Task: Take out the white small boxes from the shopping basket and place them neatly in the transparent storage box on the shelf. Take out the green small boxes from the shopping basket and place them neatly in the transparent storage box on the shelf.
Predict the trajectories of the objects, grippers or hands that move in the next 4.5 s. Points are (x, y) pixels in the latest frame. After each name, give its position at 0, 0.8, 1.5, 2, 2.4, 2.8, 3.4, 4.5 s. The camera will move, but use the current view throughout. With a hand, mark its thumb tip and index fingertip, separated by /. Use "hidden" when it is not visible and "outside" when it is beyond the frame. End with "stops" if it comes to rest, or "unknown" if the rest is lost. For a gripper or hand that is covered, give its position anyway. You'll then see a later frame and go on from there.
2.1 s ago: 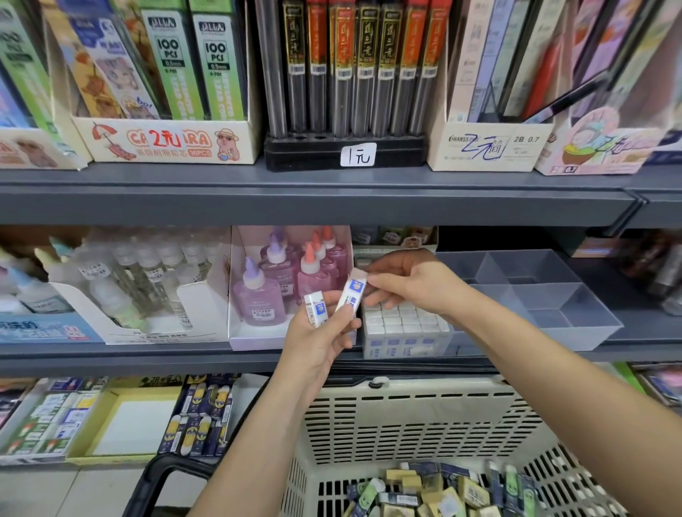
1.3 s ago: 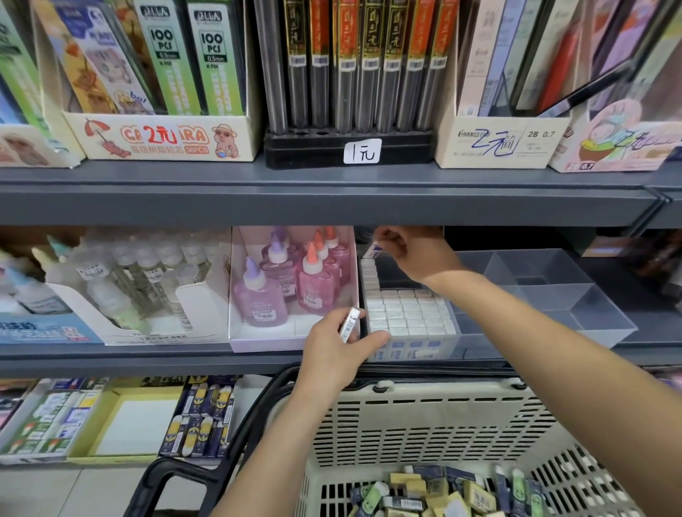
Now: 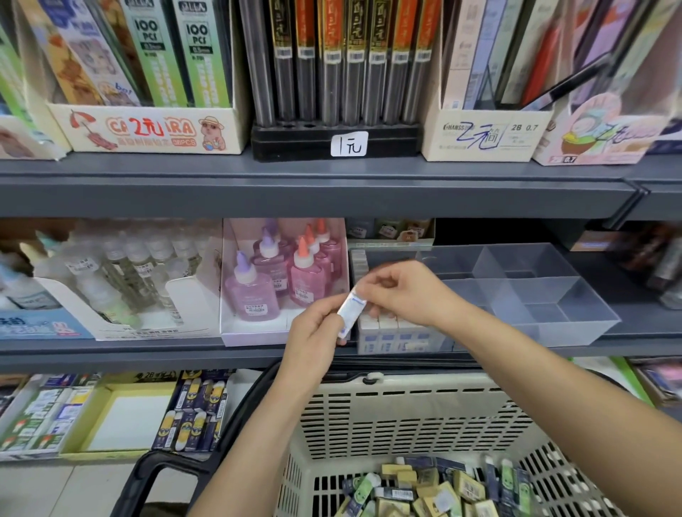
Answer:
small white box with blue label: (351, 312) (386, 264) (383, 277) (381, 286) stops
beige shopping basket with black handles: (410, 453) (410, 453) (410, 453) (410, 453) outside outside outside outside
left hand: (339, 320)/(360, 299) (371, 327)/(356, 298) (375, 331)/(359, 299) (379, 384)/(360, 345) outside/(221, 464) (246, 515)/(228, 471) (244, 513)/(230, 468) outside/(304, 472)
right hand: (355, 287)/(354, 294) (391, 249)/(387, 243) (381, 267)/(370, 275) (464, 348)/(446, 332) (641, 488)/(646, 451) (671, 512)/outside outside outside

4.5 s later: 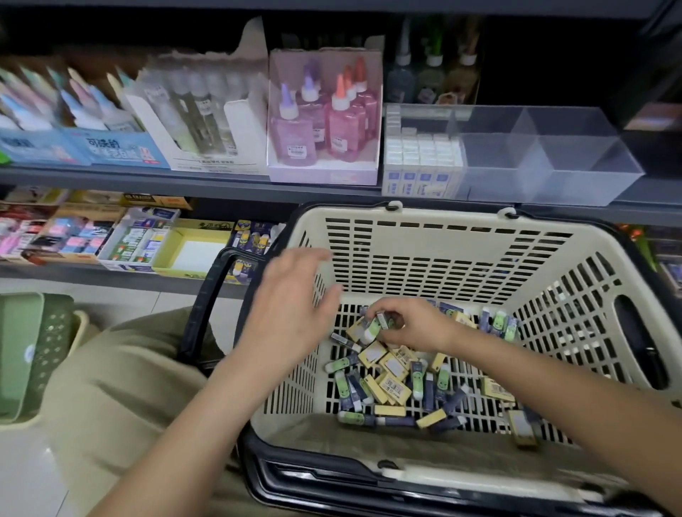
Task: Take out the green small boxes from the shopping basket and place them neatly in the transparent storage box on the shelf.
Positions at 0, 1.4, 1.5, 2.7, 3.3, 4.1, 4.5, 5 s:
bunch of small green and navy boxes: (373, 328) (425, 298) (417, 295) (391, 342) (383, 328) (386, 335) (387, 336) (403, 350)
left hand: (337, 281)/(328, 243) (453, 279)/(445, 291) (437, 276)/(431, 286) (418, 337)/(414, 332) (404, 304)/(401, 315) (410, 330)/(390, 318) (411, 331)/(392, 317) (433, 351)/(432, 337)
right hand: (378, 332)/(364, 318) (430, 300)/(439, 271) (433, 307)/(437, 286) (426, 353)/(419, 343) (428, 328)/(432, 324) (432, 385)/(427, 366) (440, 404)/(420, 377) (430, 352)/(420, 329)

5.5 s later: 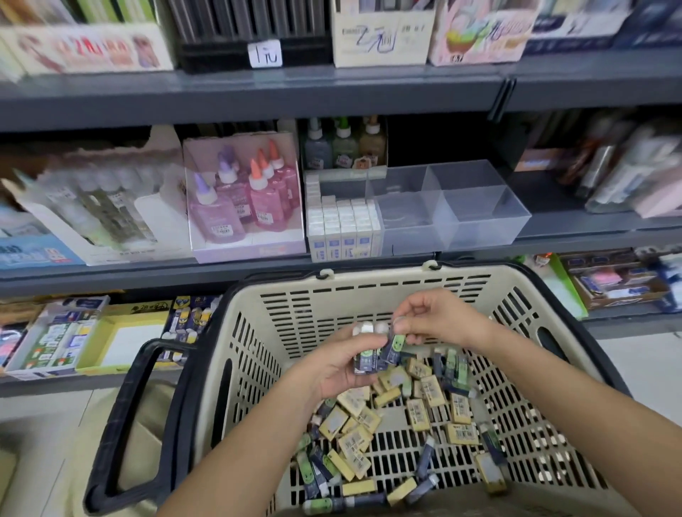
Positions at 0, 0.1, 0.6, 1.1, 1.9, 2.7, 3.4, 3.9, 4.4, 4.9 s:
bunch of small green and navy boxes: (369, 352) (364, 323) (348, 261) (346, 254) (338, 251) (360, 250) (336, 247) (350, 245) (342, 243) (344, 239)
small green and navy box: (395, 346) (396, 297) (389, 233) (382, 239) stops
small green and navy box: hidden hidden hidden hidden hidden (374, 246) (388, 203) (380, 219) stops
small green and navy box: hidden hidden hidden hidden hidden hidden hidden (362, 238) (405, 187) (380, 213)
left hand: (393, 339)/(382, 331) (386, 313)/(374, 305) (367, 248)/(353, 245) (366, 244)/(353, 237) (362, 240)/(353, 233) (377, 253)/(381, 236) (367, 229)/(346, 236) (362, 247)/(361, 235) (360, 239)/(356, 229) (356, 235)/(361, 227)
right hand: (396, 325)/(393, 320) (404, 287)/(401, 281) (382, 231)/(386, 229) (379, 240)/(379, 230) (381, 210)/(388, 212) (368, 230)/(365, 228) (388, 196)/(386, 195) (390, 197)/(380, 200) (405, 181)/(407, 180) (383, 203)/(375, 212)

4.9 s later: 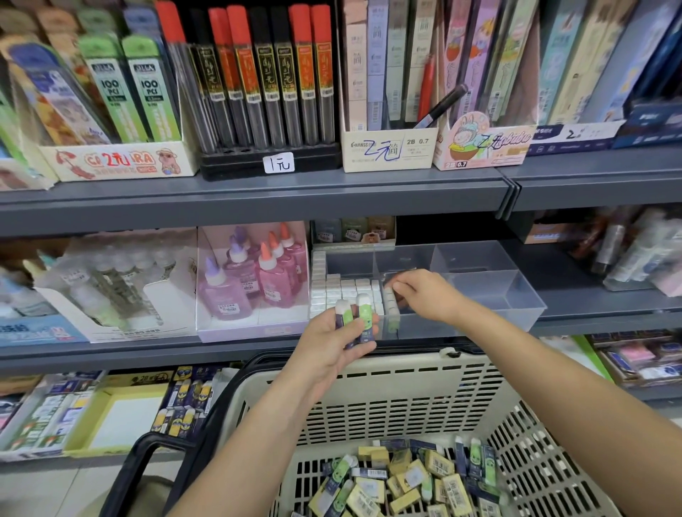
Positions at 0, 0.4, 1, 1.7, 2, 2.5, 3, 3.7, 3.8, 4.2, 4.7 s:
bunch of small green and navy boxes: (353, 324) (370, 324) hidden hidden hidden hidden hidden hidden hidden hidden hidden
small green and navy box: (365, 320) (387, 322) (401, 265) (389, 284) stops
small green and navy box: hidden hidden (349, 318) (363, 321) (378, 323) (415, 288) (404, 322) stops
bunch of small green and navy boxes: hidden hidden hidden hidden hidden hidden hidden hidden (343, 464) (351, 478) (355, 483)
left hand: (365, 320)/(370, 311) (384, 324)/(390, 317) (358, 323)/(356, 310) (369, 327)/(372, 314) (381, 331)/(381, 318) (333, 313)/(330, 301) (328, 322)/(315, 303) (343, 453)/(344, 445) (336, 462)/(337, 450) (347, 486)/(344, 470) (357, 500)/(350, 489)
right hand: (393, 281)/(385, 288) (389, 295)/(382, 306) (406, 261)/(399, 262) (397, 283)/(393, 289) (397, 284)/(393, 296) (418, 287)/(417, 285) (411, 327)/(402, 315) (395, 471)/(385, 466) (383, 479)/(370, 474) (392, 492)/(371, 462) (381, 500)/(380, 480)

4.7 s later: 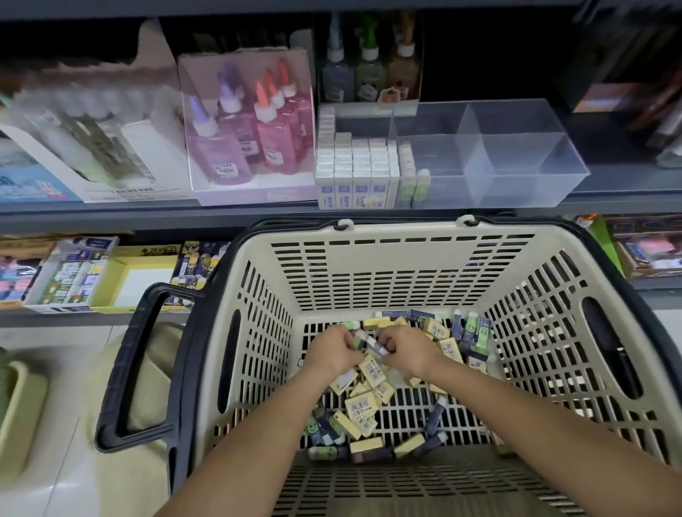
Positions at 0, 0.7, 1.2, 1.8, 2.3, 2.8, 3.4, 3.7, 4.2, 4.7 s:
bunch of small green and navy boxes: (357, 341) (313, 348) (328, 336) (327, 338) (361, 343) (381, 356) (392, 372) (375, 370) (379, 359) (394, 247)
small green and navy box: (429, 446) (429, 446) (429, 446) (429, 446) (429, 446) (429, 446) (429, 446) (429, 446) (429, 416) (434, 254)
left hand: (357, 353)/(351, 345) (326, 320)/(324, 328) (349, 318)/(350, 322) (339, 313)/(343, 319) (384, 347)/(382, 338) (404, 367)/(403, 353) (416, 382)/(412, 369) (403, 386)/(390, 363) (408, 363)/(400, 353) (423, 243)/(416, 226)
right hand: (379, 354)/(380, 341) (364, 328)/(349, 322) (354, 322)/(352, 314) (360, 345)/(356, 339) (392, 334)/(388, 338) (449, 401)/(440, 395) (417, 365)/(416, 355) (446, 439)/(433, 425) (427, 401)/(426, 396) (438, 250)/(435, 241)

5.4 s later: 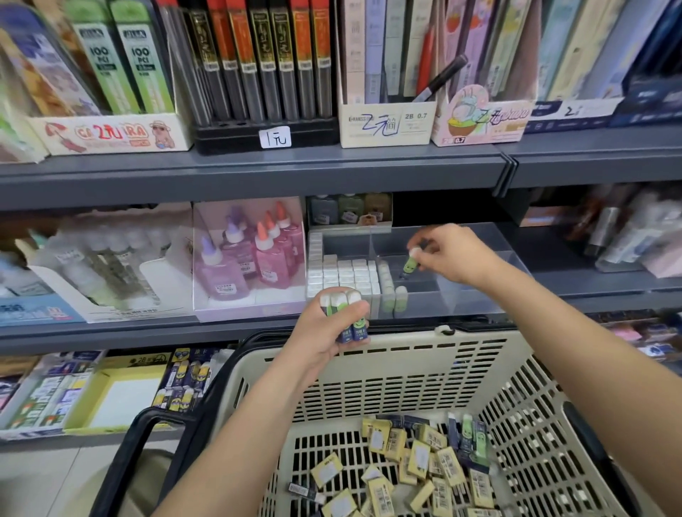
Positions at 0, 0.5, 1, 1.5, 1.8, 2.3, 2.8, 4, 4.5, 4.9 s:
bunch of small green and navy boxes: (345, 318) (360, 316) (378, 315) (353, 310) (354, 315) (376, 314) (347, 314) (335, 435) (329, 472) (276, 398)
small green and navy box: (411, 262) (400, 288) stops
small green and navy box: hidden hidden (392, 311) (410, 258) (397, 277) stops
small green and navy box: hidden hidden hidden (365, 308) (366, 312) (395, 310) (402, 255) (394, 270) stops
small green and navy box: hidden hidden hidden hidden hidden hidden hidden (371, 481) (362, 451) hidden
left hand: (366, 304)/(358, 296) (382, 305)/(374, 297) (399, 310)/(397, 297) (368, 297)/(371, 294) (370, 302)/(373, 298) (394, 304)/(398, 299) (365, 301)/(372, 298) (348, 423)/(352, 417) (349, 459)/(342, 460) (300, 386)/(286, 373)
right hand: (409, 255)/(404, 256) (402, 276)/(403, 292) (390, 295)/(383, 290) (409, 250)/(411, 249) (396, 269)/(391, 274) (399, 294)/(389, 288) (403, 249)/(404, 249) (375, 501)/(378, 480) (368, 462)/(380, 470) (307, 496)/(311, 479)

